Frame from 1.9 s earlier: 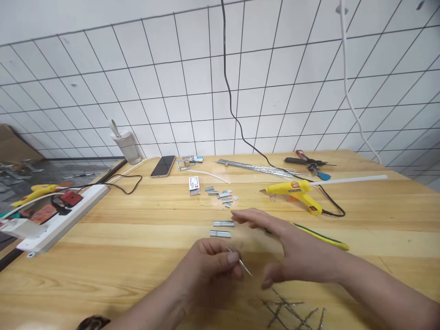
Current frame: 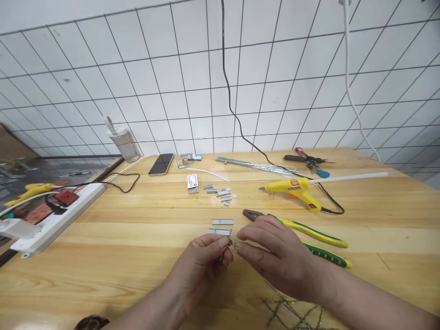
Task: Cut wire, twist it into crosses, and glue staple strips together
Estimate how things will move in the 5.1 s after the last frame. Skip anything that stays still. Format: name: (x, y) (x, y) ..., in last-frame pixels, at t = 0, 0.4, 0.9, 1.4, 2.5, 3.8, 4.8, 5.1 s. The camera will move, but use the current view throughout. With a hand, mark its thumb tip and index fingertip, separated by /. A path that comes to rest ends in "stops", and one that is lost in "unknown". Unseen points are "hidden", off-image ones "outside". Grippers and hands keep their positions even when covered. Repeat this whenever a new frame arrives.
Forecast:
right hand: (251, 251)/(233, 250) (250, 252)/(237, 254) (247, 253)/(238, 259) (236, 241)/(236, 238) (241, 253)/(241, 261) (246, 255)/(240, 262) (241, 255)/(236, 262) (243, 252)/(235, 258)

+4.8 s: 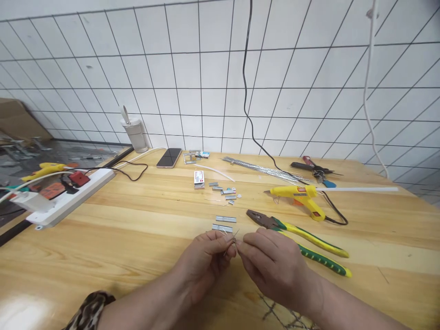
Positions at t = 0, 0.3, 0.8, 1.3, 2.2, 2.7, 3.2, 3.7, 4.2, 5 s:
short silver wire pieces: (235, 239) (235, 238) (235, 238) (238, 239) (242, 238) (233, 226) (238, 233) (240, 234) (235, 233) (235, 231)
left hand: (235, 238)/(228, 245) (235, 239)/(230, 243) (236, 238)/(231, 244) (239, 236)/(232, 253) (241, 237)/(237, 252) (233, 225)/(228, 240) (237, 230)/(232, 246) (239, 233)/(234, 249) (234, 228)/(228, 244) (234, 228)/(230, 246)
right hand: (245, 249)/(239, 255) (247, 247)/(238, 252) (246, 251)/(238, 252) (249, 247)/(241, 254) (242, 240)/(250, 255) (245, 236)/(241, 234) (248, 239)/(241, 246) (239, 233)/(246, 252) (251, 239)/(239, 246) (246, 238)/(239, 238)

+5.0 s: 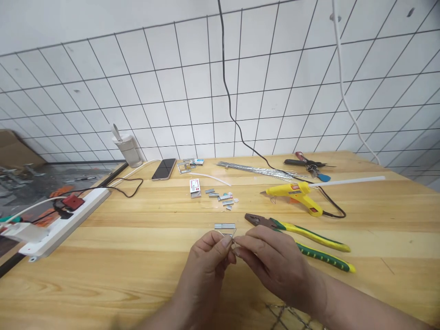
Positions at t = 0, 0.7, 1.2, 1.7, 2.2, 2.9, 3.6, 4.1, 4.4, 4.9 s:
short silver wire pieces: (232, 240) (232, 239) (235, 240) (232, 237) (241, 250) (242, 255) (238, 244) (241, 251) (245, 258) (246, 263)
left hand: (230, 237)/(228, 257) (231, 237)/(227, 254) (233, 238)/(228, 254) (233, 236)/(227, 252) (240, 246)/(234, 263) (241, 250)/(234, 267) (235, 243)/(233, 252) (243, 249)/(238, 268) (245, 260)/(241, 272) (250, 269)/(249, 273)
right hand: (242, 247)/(236, 247) (241, 244)/(237, 253) (236, 239)/(243, 257) (237, 240)/(237, 245) (251, 246)/(243, 241) (246, 251)/(250, 259) (240, 242)/(243, 250) (252, 249)/(251, 258) (247, 254)/(250, 262) (252, 260)/(258, 269)

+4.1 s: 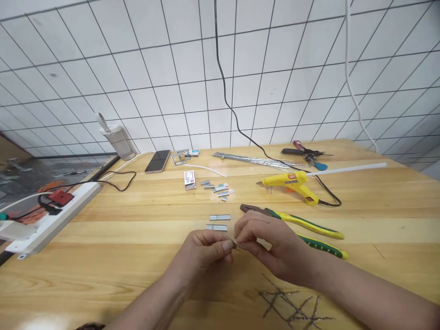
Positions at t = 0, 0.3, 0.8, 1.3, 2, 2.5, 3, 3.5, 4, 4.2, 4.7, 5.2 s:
short silver wire pieces: (234, 243) (239, 249) (240, 255) (239, 258) (235, 268) (238, 265) (239, 265) (238, 270) (239, 266) (236, 264) (242, 267) (236, 249)
left hand: (236, 242)/(231, 260) (238, 252)/(234, 264) (243, 261)/(242, 264) (236, 257)/(229, 266) (235, 264)/(230, 271) (235, 262)/(228, 270) (237, 262)/(229, 273) (237, 271)/(236, 273) (236, 265)/(233, 271) (236, 264)/(231, 271) (247, 272)/(240, 279) (237, 249)/(226, 261)
right hand: (245, 241)/(244, 251) (241, 246)/(243, 253) (245, 252)/(251, 260) (241, 252)/(236, 259) (247, 261)/(240, 270) (248, 261)/(245, 274) (250, 260)/(247, 275) (249, 268)/(249, 284) (248, 260)/(249, 275) (247, 260)/(244, 271) (254, 264)/(264, 272) (238, 248)/(244, 255)

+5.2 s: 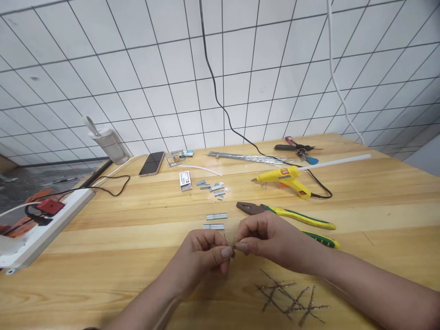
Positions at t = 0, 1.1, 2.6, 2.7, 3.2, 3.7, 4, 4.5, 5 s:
short silver wire pieces: (233, 247) (234, 265) (229, 241) (230, 241) (231, 247) (231, 249) (232, 248) (227, 239) (230, 244)
left hand: (234, 248)/(224, 261) (235, 261)/(229, 274) (231, 239)/(223, 253) (232, 240)/(223, 254) (234, 245)/(224, 261) (235, 248)/(226, 264) (234, 249)/(228, 267) (230, 239)/(223, 251) (235, 247)/(229, 255)
right hand: (235, 246)/(241, 253) (248, 258)/(233, 270) (242, 239)/(230, 239) (241, 239)/(231, 241) (246, 246)/(241, 254) (242, 248)/(242, 259) (238, 246)/(248, 257) (235, 236)/(236, 235) (231, 245)/(231, 238)

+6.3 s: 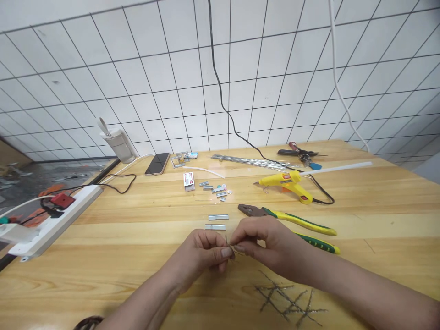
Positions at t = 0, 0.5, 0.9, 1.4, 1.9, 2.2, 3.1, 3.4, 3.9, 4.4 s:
short silver wire pieces: (230, 247) (230, 250) (230, 243) (234, 235) (226, 230) (226, 231) (227, 233) (225, 229) (229, 238) (233, 247)
left hand: (234, 248)/(230, 259) (238, 253)/(232, 264) (228, 237)/(230, 257) (228, 237)/(226, 234) (223, 230)/(221, 234) (224, 231)/(222, 233) (224, 232)/(224, 239) (223, 229)/(221, 237) (230, 235)/(226, 247) (235, 246)/(229, 255)
right hand: (238, 245)/(232, 251) (229, 247)/(232, 246) (228, 238)/(235, 243) (234, 222)/(240, 230) (227, 231)/(234, 241) (230, 228)/(233, 239) (230, 235)/(232, 245) (233, 233)/(236, 236) (240, 236)/(233, 239) (239, 243)/(234, 248)

